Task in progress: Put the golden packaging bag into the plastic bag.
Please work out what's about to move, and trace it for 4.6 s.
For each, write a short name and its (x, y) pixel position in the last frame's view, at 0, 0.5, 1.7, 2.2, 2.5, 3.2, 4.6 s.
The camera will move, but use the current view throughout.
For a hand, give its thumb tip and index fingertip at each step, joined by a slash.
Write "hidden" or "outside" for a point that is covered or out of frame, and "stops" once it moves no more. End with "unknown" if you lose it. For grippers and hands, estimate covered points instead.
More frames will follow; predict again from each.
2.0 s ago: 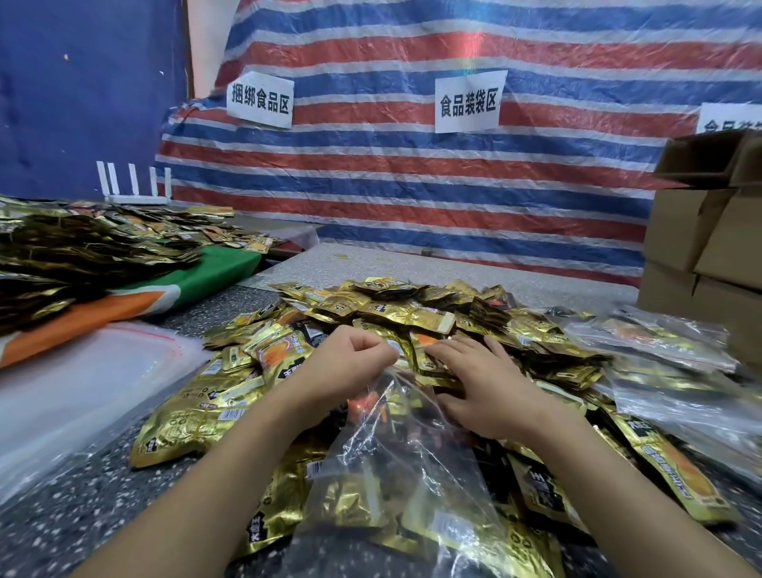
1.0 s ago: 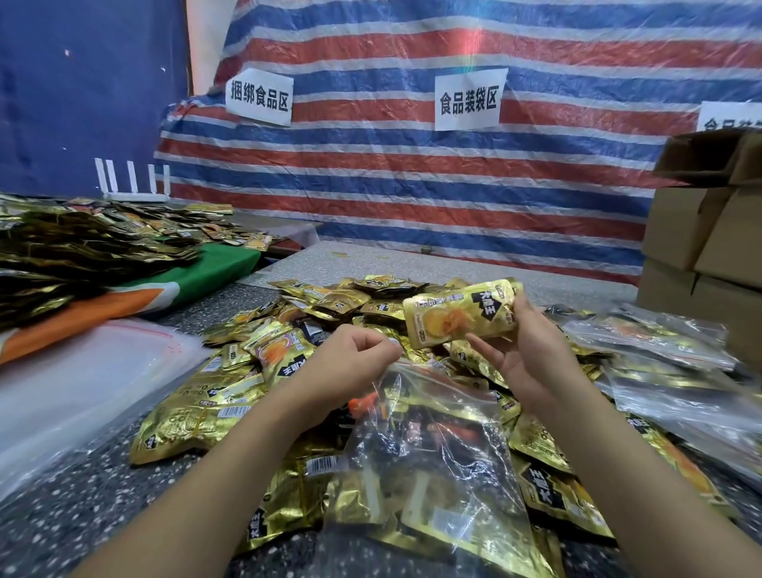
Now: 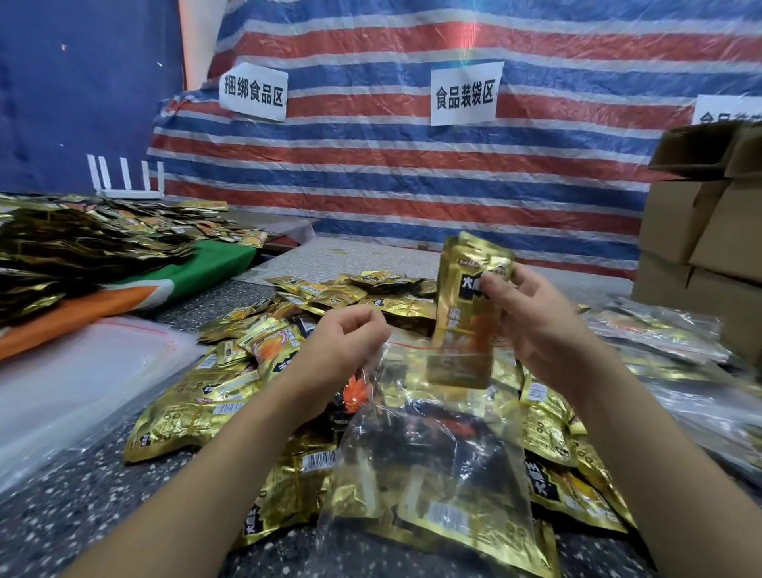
clear zip bag with red seal: (429, 459) (430, 462) (420, 455) (422, 449) (425, 443) (416, 435) (409, 451)
bundle of golden snack packets: (468, 310) (475, 369) (411, 533) (410, 531) (409, 533) (404, 527) (402, 531)
left hand: (391, 331)/(381, 349) (398, 324)/(400, 342) (396, 301)/(402, 319) (397, 296)/(390, 325) (384, 288)/(380, 323) (389, 301)/(382, 327) (393, 316)/(384, 344)
right hand: (480, 281)/(467, 278) (453, 330)/(441, 323) (429, 341)/(439, 373) (438, 347)/(448, 355) (472, 278)/(469, 311) (452, 297)/(453, 302) (511, 266)/(487, 255)

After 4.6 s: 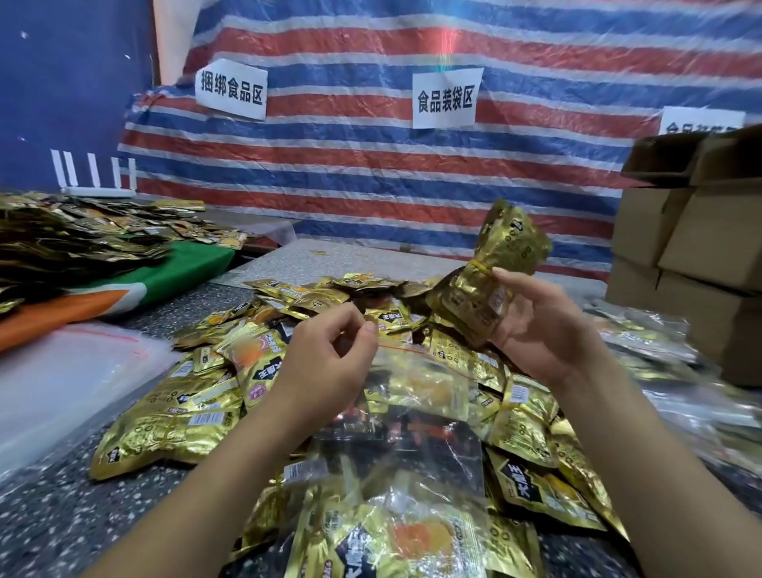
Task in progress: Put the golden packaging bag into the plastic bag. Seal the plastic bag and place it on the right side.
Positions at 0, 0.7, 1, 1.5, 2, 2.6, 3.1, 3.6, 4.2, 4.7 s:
clear zip bag with red seal: (393, 459) (391, 469) (392, 472) (393, 470) (394, 467) (397, 468) (404, 487) (406, 476) (419, 457) (493, 404)
bundle of golden snack packets: (387, 542) (389, 556) (388, 557) (389, 559) (384, 559) (382, 563) (384, 567) outside (398, 563) (481, 515)
rubber-banded golden snack packets: (488, 274) (439, 318) (446, 307) (452, 334) (440, 348) (458, 387) (453, 457) (412, 480) (419, 476) (506, 440)
left hand: (376, 322)/(367, 350) (373, 321)/(369, 343) (384, 320)/(379, 346) (380, 313)/(380, 341) (377, 310)/(384, 327) (391, 321)/(391, 342) (419, 337)/(404, 359) (394, 310)/(386, 332) (389, 312)/(407, 337) (462, 257)/(486, 297)
right hand: (493, 271)/(470, 260) (439, 309)/(422, 302) (449, 301)/(427, 294) (455, 329)/(434, 311) (442, 340)/(428, 324) (452, 369)/(423, 348) (419, 441)/(415, 423) (416, 368)/(439, 401) (438, 350)/(446, 353) (525, 279)/(536, 285)

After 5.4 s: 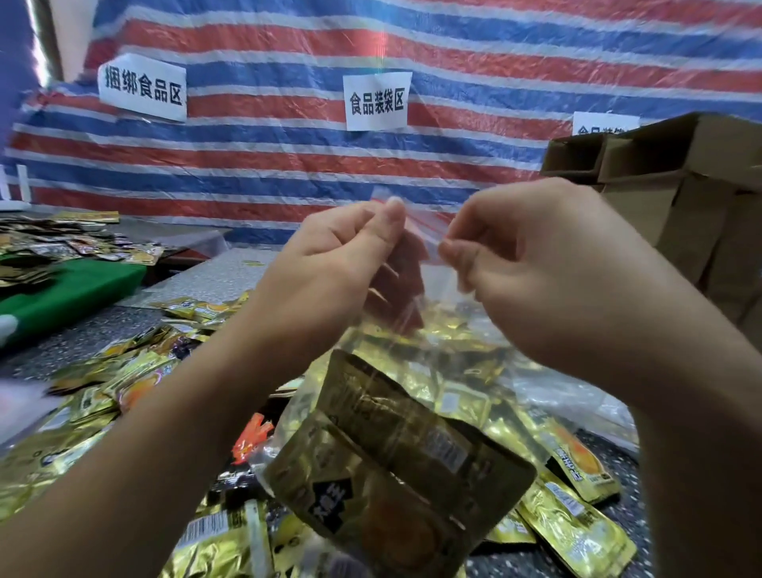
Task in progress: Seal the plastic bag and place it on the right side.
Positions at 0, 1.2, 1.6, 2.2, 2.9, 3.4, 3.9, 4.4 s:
clear zip bag with red seal: (411, 381) (430, 410) (431, 414) (429, 415) (429, 418) (429, 418) (430, 417) (431, 409)
bundle of golden snack packets: (369, 507) (427, 522) (428, 527) (425, 531) (427, 536) (426, 536) (426, 538) (424, 527)
left hand: (405, 203)/(423, 263) (387, 264)/(398, 292) (391, 265)/(405, 292) (392, 274)/(404, 301) (393, 277)/(403, 308) (399, 280)/(407, 300) (399, 278)/(408, 302) (395, 260)/(402, 290)
right hand: (432, 245)/(448, 277) (414, 258)/(418, 279) (398, 268)/(410, 287) (388, 273)/(405, 299) (393, 277)/(406, 305) (397, 274)/(405, 306) (396, 274)/(405, 301) (404, 274)/(417, 300)

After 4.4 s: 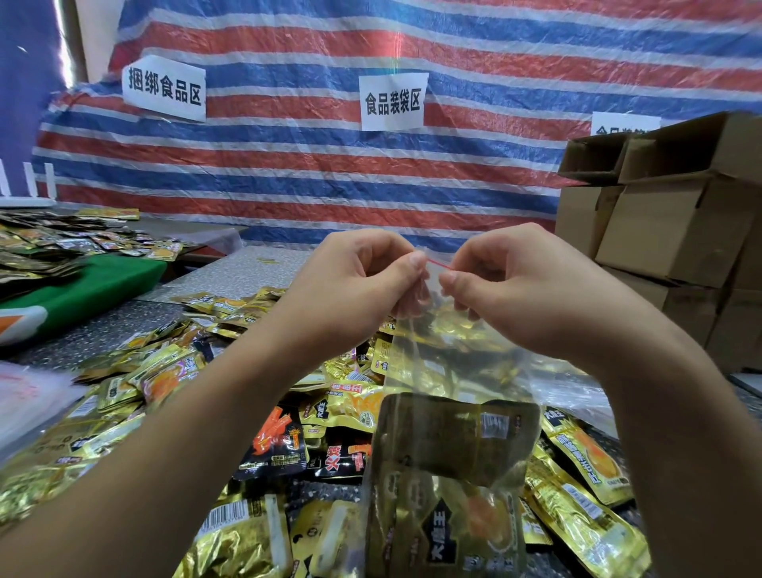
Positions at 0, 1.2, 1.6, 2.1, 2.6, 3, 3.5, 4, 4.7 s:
clear zip bag with red seal: (452, 405) (452, 384) (448, 381) (436, 379) (432, 376) (430, 379) (381, 330) (356, 308) (364, 315)
bundle of golden snack packets: (446, 522) (414, 492) (403, 495) (384, 516) (384, 501) (384, 502) (321, 452) (303, 429) (307, 426)
rubber-banded golden snack packets: (458, 435) (465, 424) (456, 425) (445, 440) (444, 429) (445, 431) (378, 383) (347, 361) (352, 370)
left hand: (418, 257)/(424, 286) (431, 216)/(447, 246) (433, 200)/(443, 238) (427, 183)/(443, 228) (428, 187)/(437, 231) (427, 189)/(438, 229) (341, 152)/(354, 202) (289, 134)/(310, 175) (314, 154)/(325, 193)
right hand: (427, 270)/(440, 296) (440, 229)/(446, 258) (443, 224)/(452, 257) (444, 215)/(453, 252) (444, 209)/(446, 250) (431, 223)/(438, 248) (445, 236)/(451, 263) (456, 239)/(457, 261) (441, 266)/(465, 299)

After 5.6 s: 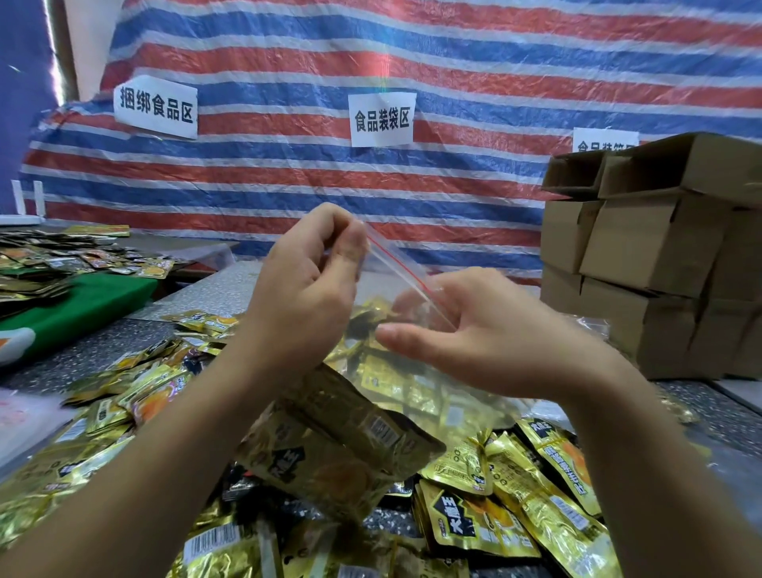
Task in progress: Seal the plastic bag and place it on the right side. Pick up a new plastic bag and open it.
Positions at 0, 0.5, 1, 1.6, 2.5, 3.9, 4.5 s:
clear zip bag with red seal: (375, 375) (401, 358) (536, 336) (543, 349) stops
bundle of golden snack packets: (312, 467) (371, 399) hidden hidden hidden hidden hidden
rubber-banded golden snack packets: (363, 423) (419, 365) hidden hidden hidden hidden hidden
clear zip bag with red seal: hidden hidden hidden hidden hidden (410, 411) (416, 471)
left hand: (362, 220)/(361, 259) (354, 215)/(354, 197) (398, 261)/(405, 253) (454, 306)/(433, 358) (153, 382)/(141, 386) (392, 349)/(385, 343) (409, 428)/(418, 411)
right hand: (376, 327)/(400, 343) (424, 306)/(416, 322) (510, 341)/(505, 339) (491, 326)/(486, 339) (425, 378)/(419, 394) (439, 388)/(429, 428) (435, 358)/(425, 387)

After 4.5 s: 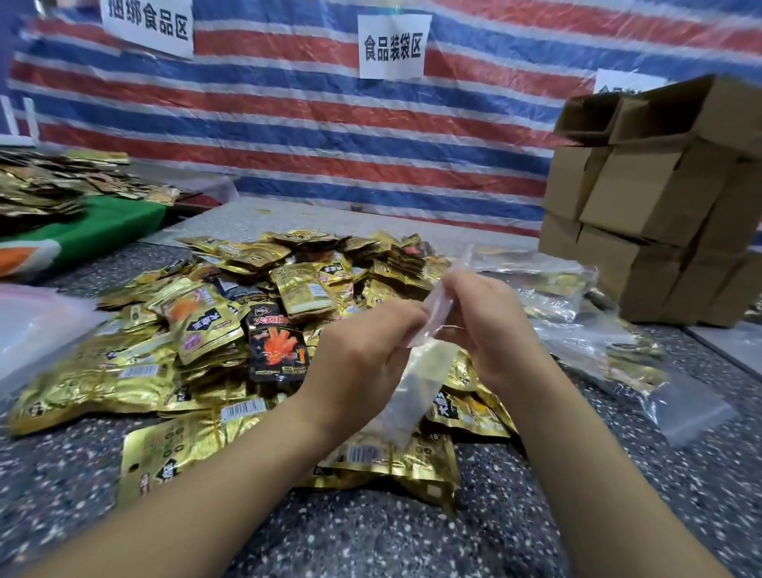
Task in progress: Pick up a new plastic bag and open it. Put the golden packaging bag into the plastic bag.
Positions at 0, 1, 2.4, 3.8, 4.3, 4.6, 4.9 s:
clear zip bag with red seal: (417, 364) (460, 347) (439, 320) (397, 351) (439, 390) (454, 428) (454, 444)
golden snack packets with barcode: (451, 358) (451, 358) (451, 358) (452, 353) (466, 330) (488, 277) (454, 297)
left hand: (413, 328)/(422, 314) (406, 314)/(396, 337) (366, 292)/(372, 319) (315, 235)/(292, 292) (371, 314)/(327, 326) (393, 353)/(344, 352) (404, 367)/(352, 356)
right hand: (439, 275)/(429, 297) (418, 309)/(412, 322) (477, 297)/(480, 312) (450, 338)/(482, 365) (452, 323)/(465, 318) (492, 276)/(492, 267) (461, 298)/(453, 281)

